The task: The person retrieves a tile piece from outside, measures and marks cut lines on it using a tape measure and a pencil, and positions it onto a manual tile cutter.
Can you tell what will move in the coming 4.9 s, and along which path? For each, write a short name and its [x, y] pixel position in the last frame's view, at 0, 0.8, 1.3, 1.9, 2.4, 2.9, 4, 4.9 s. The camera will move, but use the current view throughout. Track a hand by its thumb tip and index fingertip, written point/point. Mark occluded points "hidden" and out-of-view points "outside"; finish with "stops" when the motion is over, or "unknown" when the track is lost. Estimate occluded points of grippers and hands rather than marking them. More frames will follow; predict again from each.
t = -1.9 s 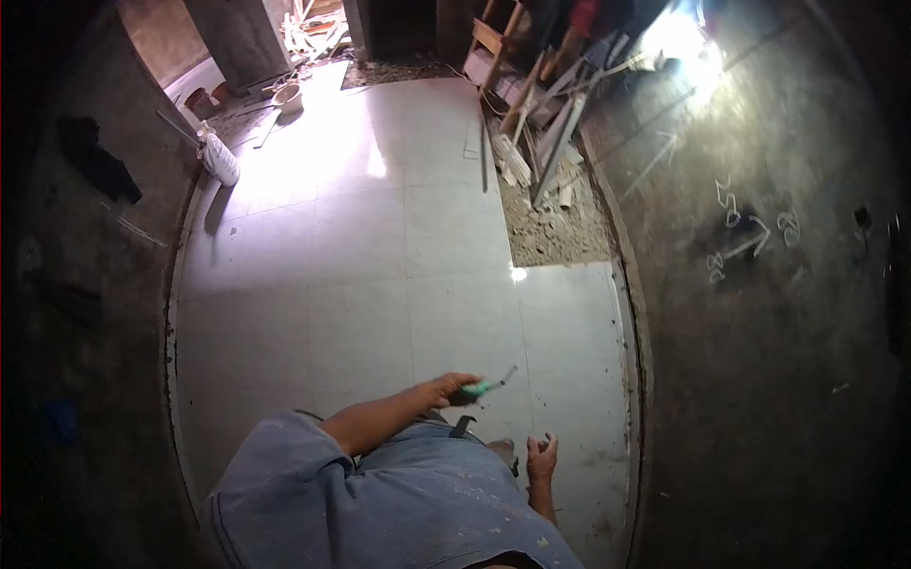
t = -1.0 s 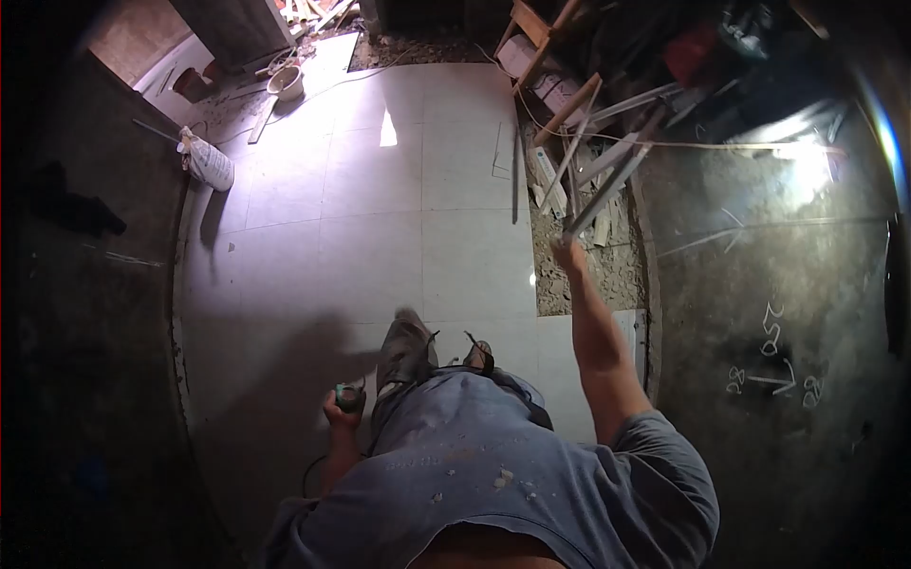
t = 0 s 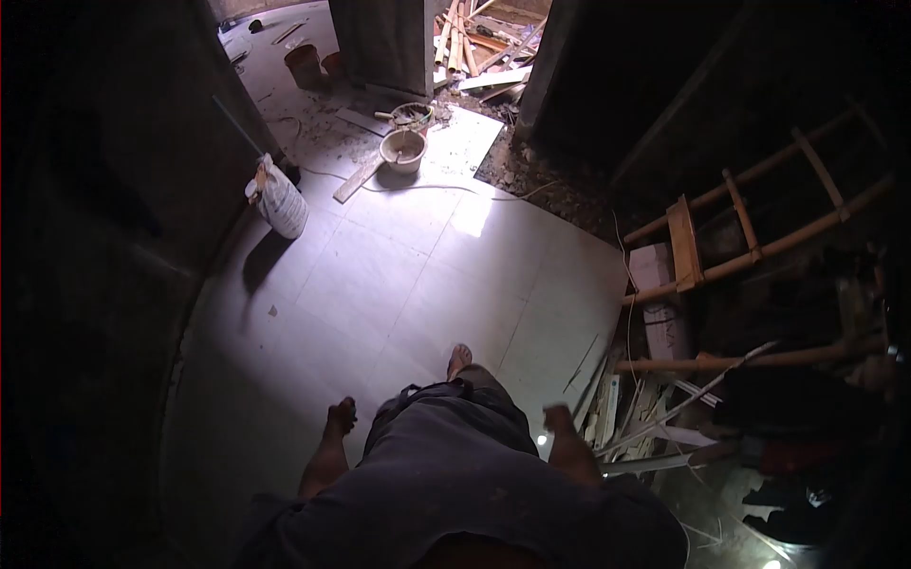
green tape measure: [349, 417] [313, 230] [313, 148] [318, 126] [323, 135] hidden hidden hidden
left hand: [355, 401]/[355, 412] [319, 220]/[316, 227] [318, 141]/[316, 147] [325, 119]/[322, 126] [328, 125]/[325, 136] [324, 169]/[326, 176] [273, 132]/[275, 141] [265, 84]/[267, 91]
right hand: [543, 419]/[543, 415] [478, 242]/[483, 248] [453, 153]/[456, 156] [437, 114]/[440, 120] [437, 94]/[438, 98] [398, 85]/[400, 88] [364, 79]/[367, 81] outside

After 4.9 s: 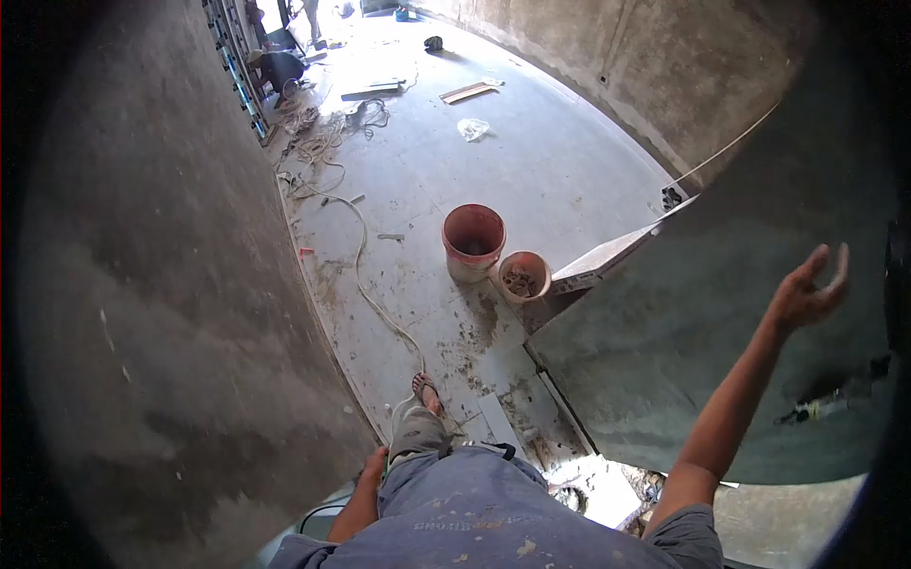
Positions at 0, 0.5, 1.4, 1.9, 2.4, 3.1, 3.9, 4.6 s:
green tape measure: hidden [362, 371] [393, 251] [416, 182] [337, 141] [359, 137] hidden hidden
short pencil: hidden hidden [718, 102] [428, 169] hidden hidden hidden hidden
left hand: [386, 448]/[387, 452] [372, 355]/[368, 364] [401, 242]/[395, 251] [423, 165]/[427, 180] [336, 129]/[343, 137] [368, 129]/[362, 139] [379, 57]/[374, 64] [402, 36]/[399, 42]
right hand: [822, 244]/[843, 243] [803, 185]/[829, 194] [722, 98]/[737, 107] [431, 167]/[436, 170] [475, 222]/[481, 228] [467, 105]/[466, 108] [465, 79]/[466, 79] [448, 4]/[448, 6]

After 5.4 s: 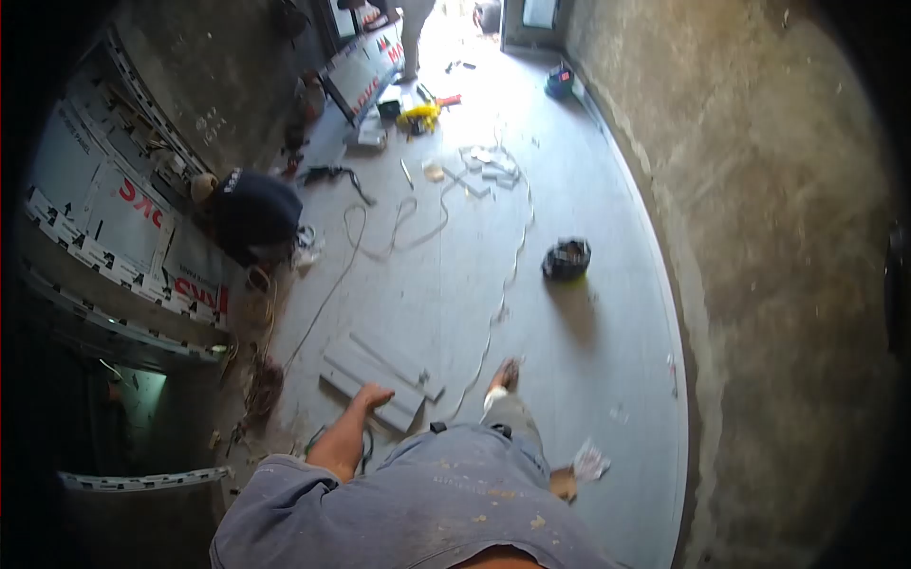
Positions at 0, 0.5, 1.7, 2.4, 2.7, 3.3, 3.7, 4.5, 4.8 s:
green tape measure: hidden [451, 276] hidden hidden hidden [498, 16] [477, 6] [456, 4] outside
left hand: [393, 395]/[382, 396] [462, 267]/[456, 273] [535, 93]/[530, 98] [528, 31]/[525, 35] [523, 30]/[522, 33] [497, 15]/[498, 18] [478, 5]/[477, 8] [456, 3]/[456, 6] outside
right hand: [540, 500]/[538, 506] [617, 173]/[616, 182] [613, 51]/[612, 53] [593, 69]/[593, 71] [582, 43]/[582, 44] [545, 16]/[546, 18] [536, 13]/[538, 14] outside [490, 5]/[493, 7]

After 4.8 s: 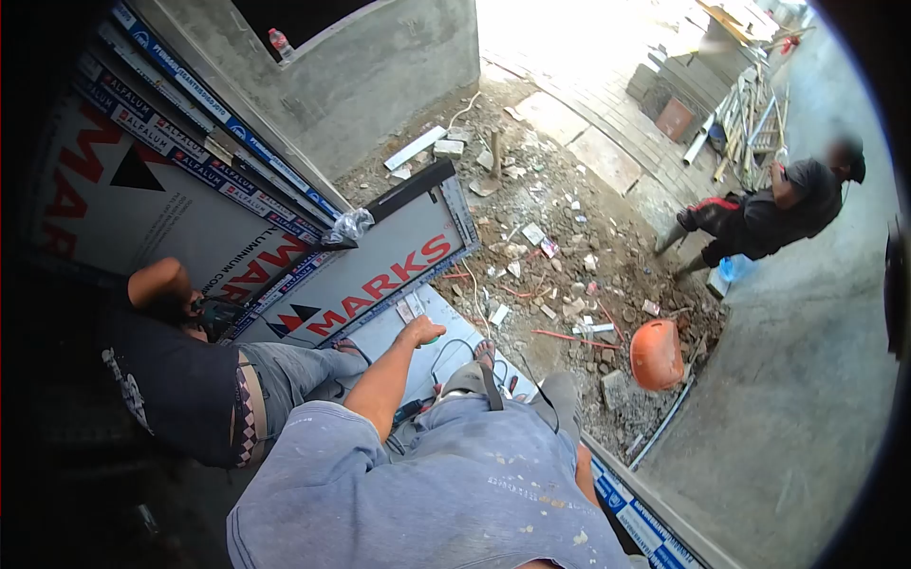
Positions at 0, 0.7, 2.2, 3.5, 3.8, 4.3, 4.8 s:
green tape measure: [424, 340] hidden [672, 176] [736, 141] [744, 128] [753, 145] [752, 139]
left hand: [443, 331]/[430, 335] [505, 304]/[491, 303] [678, 177]/[669, 177] [740, 140]/[735, 142] [748, 128]/[744, 130] [754, 143]/[751, 146] [752, 135]/[749, 138]
right hand: [570, 444]/[572, 447] [640, 317]/[637, 320] [765, 236]/[762, 238] [784, 196]/[782, 197] [771, 209]/[771, 212] [797, 153]/[796, 154] [779, 176]/[779, 180]

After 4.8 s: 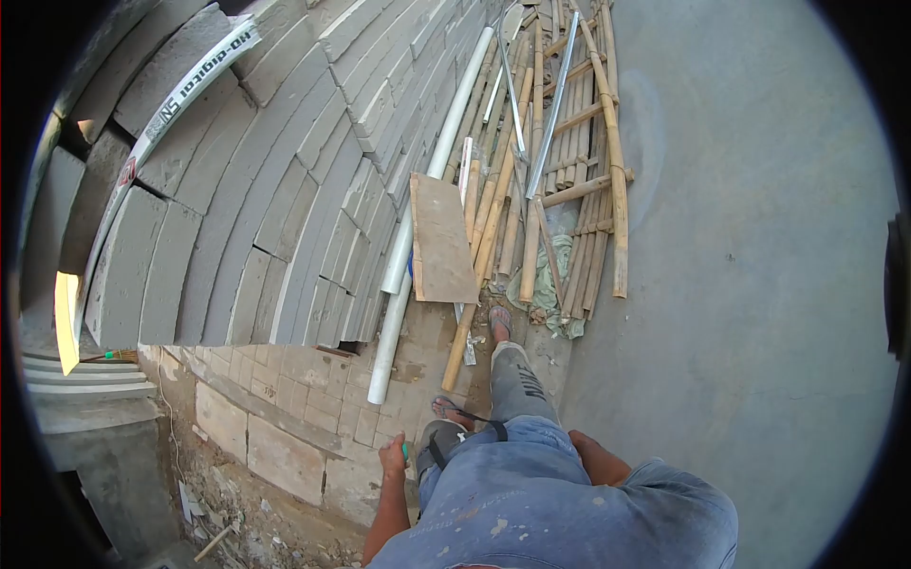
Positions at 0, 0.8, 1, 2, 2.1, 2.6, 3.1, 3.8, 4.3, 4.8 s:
green tape measure: [404, 451] hidden hidden hidden hidden hidden hidden outside hidden hidden
long gray metal bar: [511, 94] [511, 94] [520, 199] [507, 169] [507, 167] [404, 421] outside [263, 550] outside outside
left hand: [404, 434]/[401, 441] [483, 387]/[470, 391] [490, 383]/[476, 389] [485, 380]/[469, 390] [477, 388]/[461, 401] [440, 508]/[443, 512] [460, 568]/[470, 568] outside outside outside
right hand: [557, 447]/[564, 445] [507, 229]/[513, 232] [515, 224]/[523, 227] [502, 201]/[501, 203] [509, 203]/[507, 207] [449, 409]/[461, 418] [333, 558]/[344, 562] [266, 542]/[279, 542] [252, 562]/[263, 564] outside

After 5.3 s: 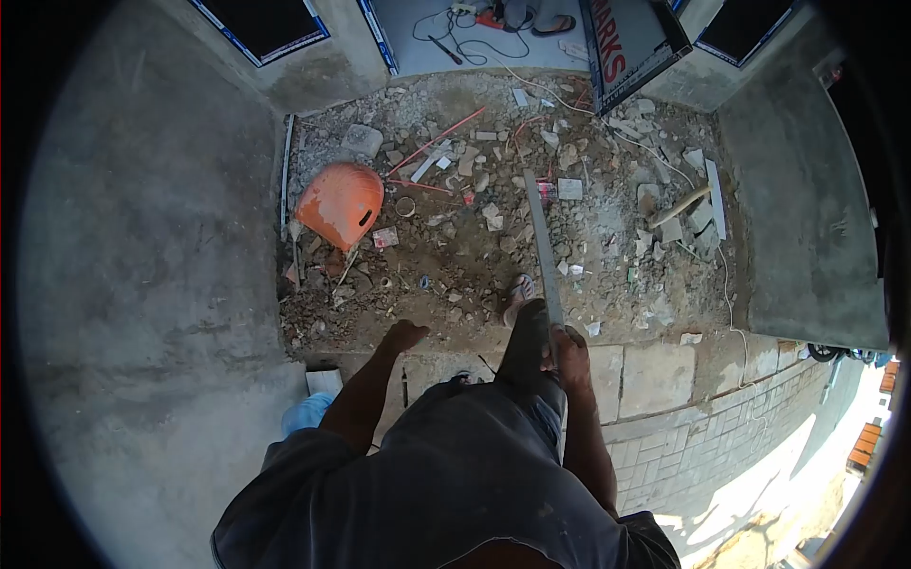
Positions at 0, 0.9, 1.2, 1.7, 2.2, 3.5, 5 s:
long gray metal bar: [545, 259] outside outside outside outside outside outside
left hand: [429, 331]/[415, 336] [364, 151]/[362, 169] [347, 64]/[345, 81] outside/[400, 6] outside outside outside
right hand: [559, 328]/[551, 337] [465, 4]/[463, 16] outside outside outside outside outside

